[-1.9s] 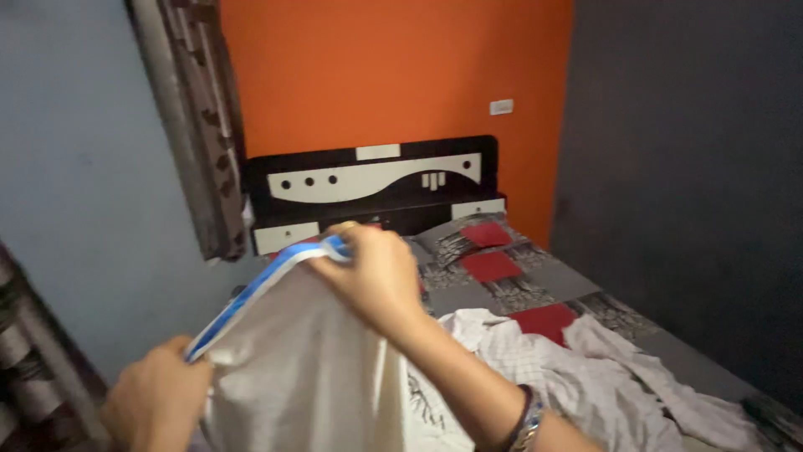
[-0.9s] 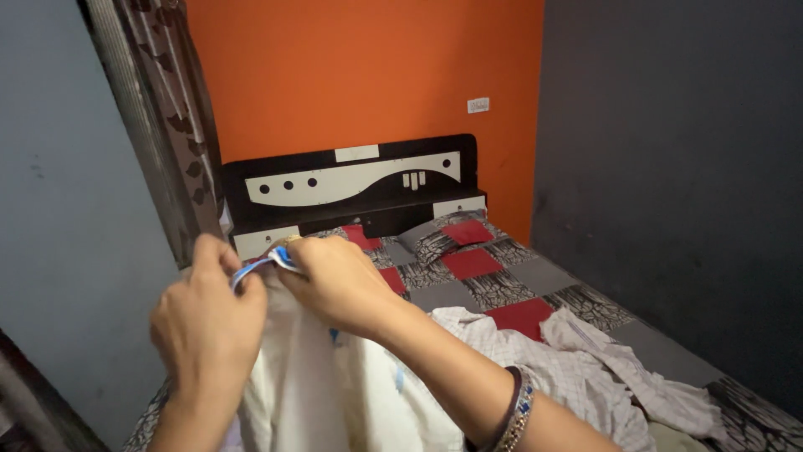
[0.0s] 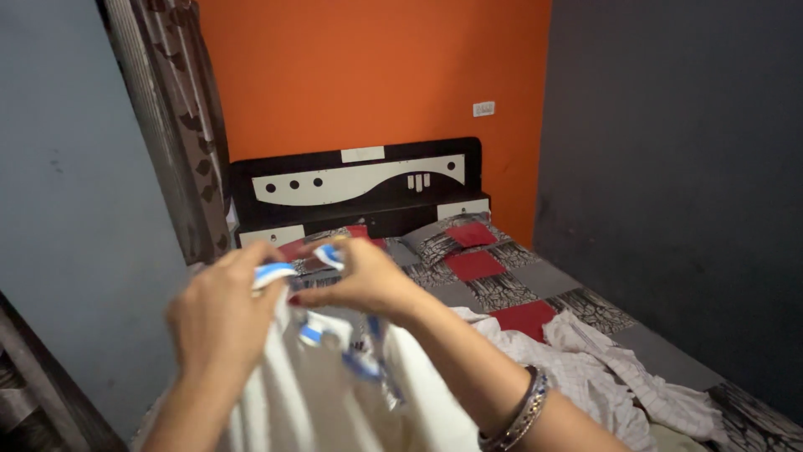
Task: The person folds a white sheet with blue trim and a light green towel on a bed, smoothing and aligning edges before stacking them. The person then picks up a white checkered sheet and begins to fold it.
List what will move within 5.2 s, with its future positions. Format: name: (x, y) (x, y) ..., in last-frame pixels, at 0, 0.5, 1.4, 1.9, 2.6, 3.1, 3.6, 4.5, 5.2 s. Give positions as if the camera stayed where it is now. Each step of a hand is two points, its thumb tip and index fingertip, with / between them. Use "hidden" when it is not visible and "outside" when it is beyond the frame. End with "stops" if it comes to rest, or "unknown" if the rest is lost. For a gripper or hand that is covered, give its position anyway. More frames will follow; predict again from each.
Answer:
white sheet with blue trim: (326, 383) (333, 369) (316, 391) (326, 379) (370, 396) (350, 401) (325, 445) outside outside
left hand: (279, 283)/(273, 269) (257, 319)/(255, 301) (268, 314)/(272, 301) (237, 313)/(249, 311) (353, 338)/(359, 344) (316, 333)/(320, 334) (268, 369)/(291, 358) (194, 394)/(208, 386) (2, 428)/(35, 401)
right hand: (301, 300)/(302, 260) (314, 255)/(330, 249) (319, 299)/(323, 288) (358, 296)/(369, 286) (356, 284)/(346, 288) (352, 311)/(338, 306) (311, 376)/(299, 376) (223, 425)/(239, 408) outside/(154, 449)

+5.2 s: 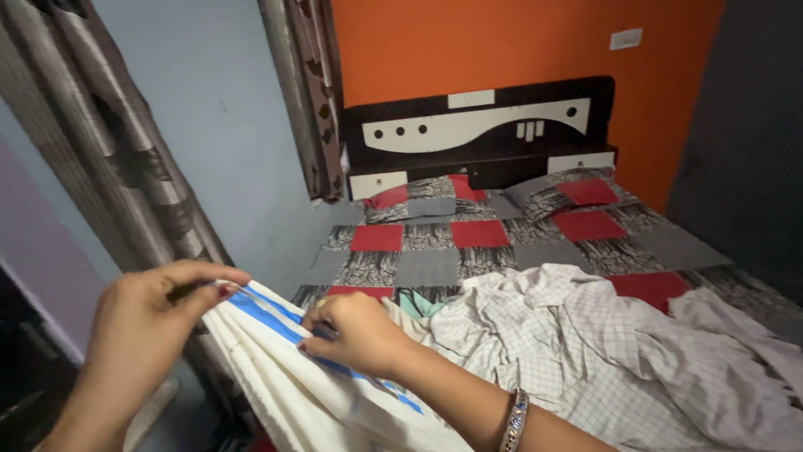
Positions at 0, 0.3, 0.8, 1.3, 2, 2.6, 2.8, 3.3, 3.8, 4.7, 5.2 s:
white sheet with blue trim: (320, 395) (227, 393) outside outside outside outside outside outside outside outside outside
left hand: (220, 290)/(237, 276) (76, 295)/(85, 277) outside outside outside outside outside outside outside outside outside
right hand: (304, 348)/(306, 330) (274, 335)/(282, 320) (133, 395)/(152, 365) outside outside outside outside outside outside outside outside

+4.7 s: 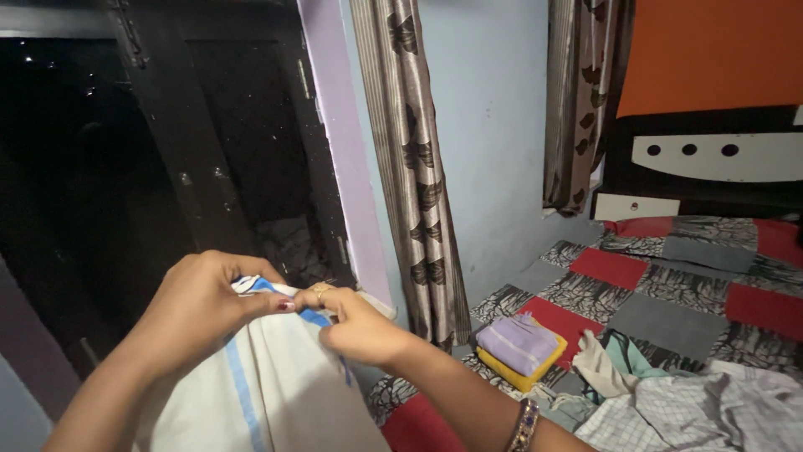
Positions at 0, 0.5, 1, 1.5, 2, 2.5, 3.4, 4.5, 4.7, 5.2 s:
white sheet with blue trim: (270, 387) (249, 392) (271, 404) (271, 405) (234, 400) (208, 424) (216, 423) (239, 382) (296, 394) (263, 367)
left hand: (294, 305)/(281, 300) (285, 303)/(267, 300) (273, 363)/(256, 337) (252, 356)/(238, 321) (231, 339)/(244, 333) (237, 357)/(250, 343) (210, 332)/(240, 318) (169, 326)/(146, 278) (273, 330)/(270, 268) (250, 252)/(248, 251)
right hand: (324, 338)/(290, 319) (296, 307)/(274, 308) (288, 324)/(273, 346) (317, 370)/(319, 360) (321, 429)/(305, 406) (292, 451)/(284, 412) (255, 443)/(236, 351) (283, 296)/(294, 294) (274, 301)/(288, 305) (278, 296)/(291, 290)

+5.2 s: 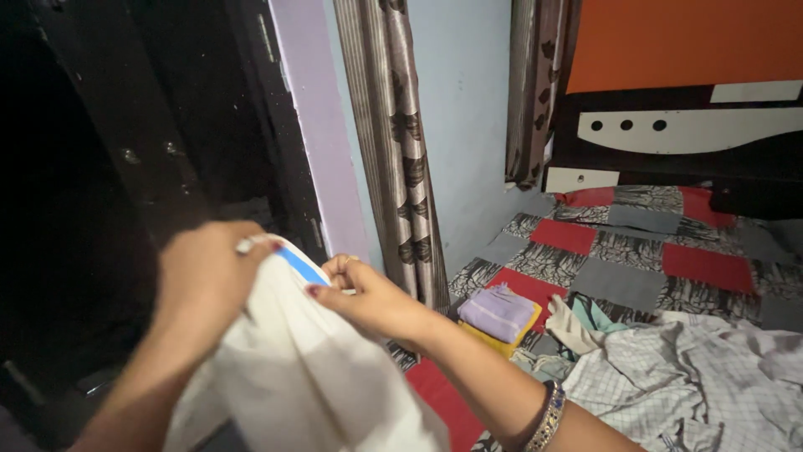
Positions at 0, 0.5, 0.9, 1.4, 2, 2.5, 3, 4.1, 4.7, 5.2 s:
white sheet with blue trim: (301, 370) (222, 367) (227, 387) (237, 373) (238, 358) (253, 355) (306, 345) (394, 358) (419, 357) (349, 318)
left hand: (271, 244)/(265, 242) (134, 235)/(110, 235) (50, 277)/(20, 281) (33, 297)/(10, 301) (44, 277)/(27, 284) (80, 258)/(67, 266) (143, 271)/(130, 274) (345, 257)/(352, 239) (381, 269)/(378, 243) (214, 167)/(241, 161)
right hand: (310, 291)/(318, 282) (298, 403)/(284, 400) (387, 377)/(393, 342) (379, 304)/(391, 292) (363, 277)/(367, 270) (383, 310)/(393, 293) (442, 264)/(449, 261) (376, 267)/(361, 261) (374, 252)/(382, 256) (385, 341)/(384, 323)

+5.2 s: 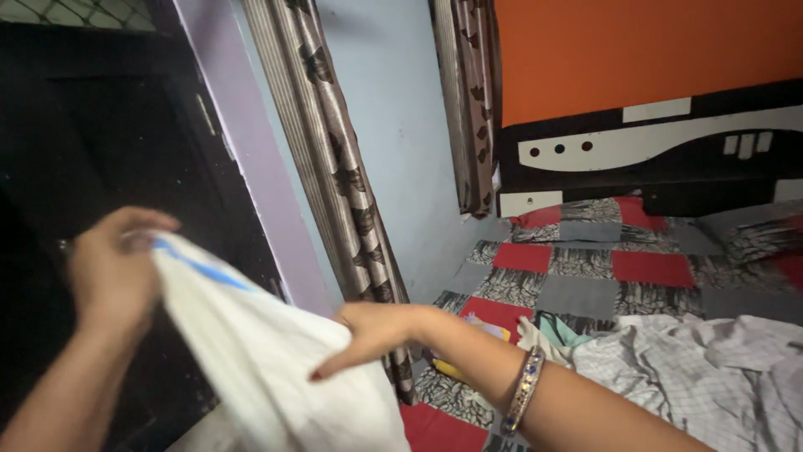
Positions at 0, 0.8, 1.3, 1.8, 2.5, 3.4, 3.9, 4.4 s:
white sheet with blue trim: (289, 364) (328, 332) (394, 310) (417, 261) (476, 233) (520, 224) (493, 228) (465, 219)
left hand: (143, 237)/(170, 228) (136, 293)/(159, 287) (258, 259)/(280, 254) (306, 206)/(326, 195) (392, 192)/(388, 184) (541, 159)/(530, 156) (481, 160)/(494, 149) (413, 171)/(408, 156)
right hand: (322, 380)/(327, 364) (438, 210)/(432, 202) (515, 201)/(518, 173) (548, 162)/(538, 144) (591, 154)/(595, 147) (544, 135)/(530, 141) (525, 196)/(520, 152) (532, 151)/(523, 134)

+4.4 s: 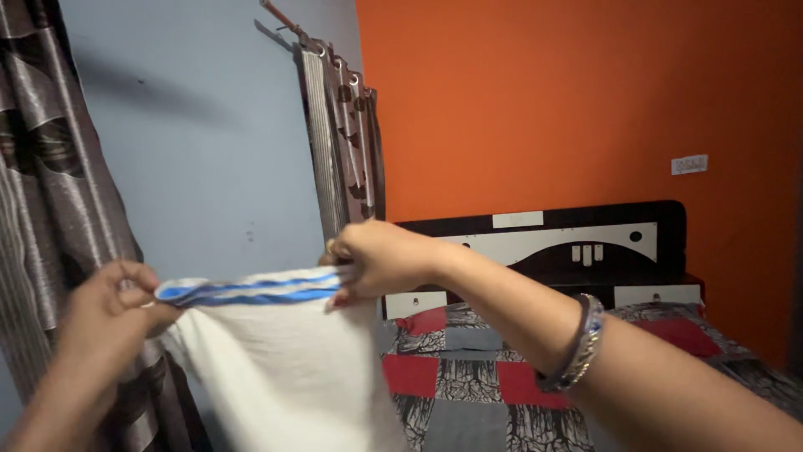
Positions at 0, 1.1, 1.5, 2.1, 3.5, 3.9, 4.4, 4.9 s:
white sheet with blue trim: (289, 364) (218, 364) outside outside outside outside outside outside
left hand: (177, 315)/(172, 290) (179, 332)/(172, 295) outside outside outside outside outside outside
right hand: (348, 289)/(336, 263) (292, 264)/(287, 258) (538, 400)/(518, 384) outside outside outside outside outside

